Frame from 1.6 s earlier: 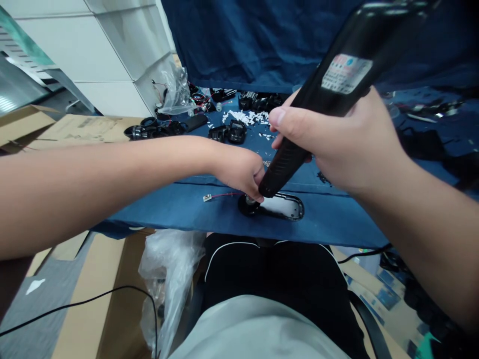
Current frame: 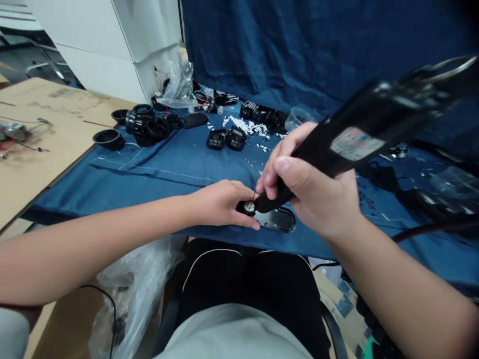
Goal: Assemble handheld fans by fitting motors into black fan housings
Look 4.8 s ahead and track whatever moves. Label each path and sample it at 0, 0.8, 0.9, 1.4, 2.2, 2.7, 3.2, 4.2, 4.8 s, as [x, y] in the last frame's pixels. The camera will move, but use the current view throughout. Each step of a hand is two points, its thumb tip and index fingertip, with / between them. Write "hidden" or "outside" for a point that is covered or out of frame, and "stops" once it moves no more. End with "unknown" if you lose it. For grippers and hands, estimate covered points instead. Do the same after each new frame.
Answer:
black electric screwdriver: [348, 140] [360, 195] [356, 198] [349, 213] stops
black fan housing with motor and red wires: [268, 216] [259, 211] [258, 213] [276, 213] [284, 196] [277, 199] [278, 200] [261, 210] [232, 213]
left hand: [260, 230]/[255, 213] [251, 224]/[262, 191] [249, 220]/[261, 191] [262, 214]/[285, 184] [273, 195]/[267, 170] [265, 201]/[271, 176] [266, 203]/[271, 180] [255, 153]/[252, 154] [254, 157]/[251, 155]
right hand: [269, 163]/[281, 173] [398, 199]/[366, 192] [398, 199]/[367, 192] [279, 232]/[283, 197] [283, 201]/[288, 189] [277, 206]/[284, 188] [276, 207]/[285, 190] [258, 210]/[264, 191] [235, 230]/[235, 237]

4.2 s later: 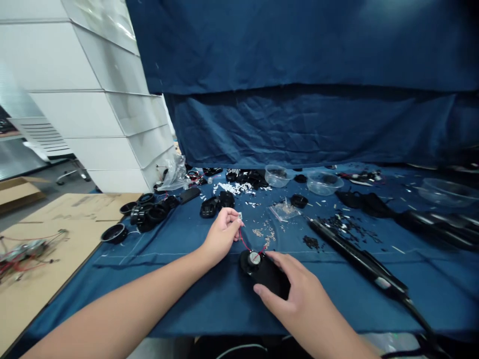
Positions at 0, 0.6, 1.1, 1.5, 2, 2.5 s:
black fan housing with motor and red wires: [266, 276] [237, 287] [235, 283] [229, 278] stops
left hand: [245, 216]/[244, 216] [245, 218]/[243, 216] [250, 223]/[247, 220] [250, 226]/[247, 225] [250, 227]/[244, 232] [248, 226]/[240, 232]
right hand: [260, 280]/[262, 253] [240, 314]/[245, 324] [244, 296]/[243, 304] [263, 232]/[267, 241] [255, 188]/[258, 181] [255, 187]/[257, 179]

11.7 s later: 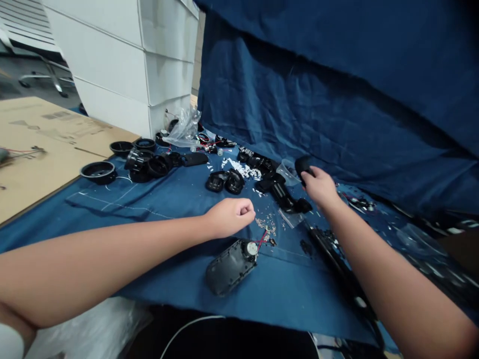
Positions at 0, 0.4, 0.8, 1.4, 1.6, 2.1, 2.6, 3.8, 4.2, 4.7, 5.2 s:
black fan housing with motor and red wires: [231, 266] [231, 266] [232, 265] [230, 264] [230, 266] [232, 266] [232, 264] [247, 274] [247, 272] [254, 278] [274, 281]
black fan housing with battery compartment: [305, 168] [313, 253] [294, 271] [292, 263] [295, 264] [291, 266] [294, 270] stops
left hand: [260, 215]/[251, 217] [257, 227]/[256, 229] [258, 257]/[260, 247] [251, 254]/[258, 254] [251, 250]/[256, 250] [255, 248]/[263, 250] [256, 251]/[266, 249] [271, 245]/[264, 250] [254, 238]/[267, 241] [250, 256]/[269, 250] [268, 258]/[283, 247]
right hand: [300, 166]/[300, 167] [311, 268]/[304, 247] [284, 284]/[292, 256] [290, 275]/[295, 258] [289, 274]/[294, 259] [293, 260]/[291, 250] [295, 232]/[290, 226] [296, 228]/[286, 226] [292, 248]/[282, 250] [290, 256]/[283, 256] [294, 262]/[288, 262]

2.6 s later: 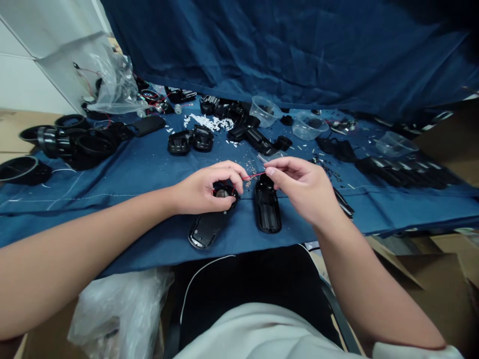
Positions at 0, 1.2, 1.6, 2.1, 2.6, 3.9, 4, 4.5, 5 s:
black fan housing with motor and red wires: [210, 219] [225, 222] [227, 222] [237, 224] [252, 220] [244, 218] [246, 217] [247, 215] [248, 212]
left hand: [232, 200]/[241, 196] [243, 190]/[239, 198] [227, 190]/[241, 189] [229, 207]/[246, 196] [243, 202]/[255, 188] [233, 203]/[241, 190] [235, 205]/[243, 193] [267, 221]/[270, 211] [282, 253]/[278, 232]
right hand: [266, 170]/[263, 167] [261, 164]/[254, 167] [263, 186]/[257, 192] [266, 194]/[261, 196] [268, 198]/[264, 201] [273, 198]/[265, 197] [273, 197]/[267, 196] [275, 197]/[267, 200] [274, 201]/[267, 202]

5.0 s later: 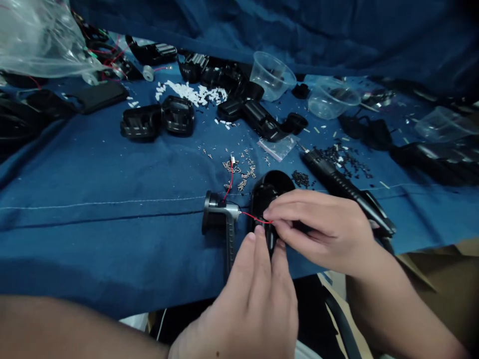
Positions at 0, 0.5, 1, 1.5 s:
left hand: [285, 302]/[280, 261] [281, 312]/[286, 268] [286, 304]/[282, 265] [283, 303]/[284, 262]

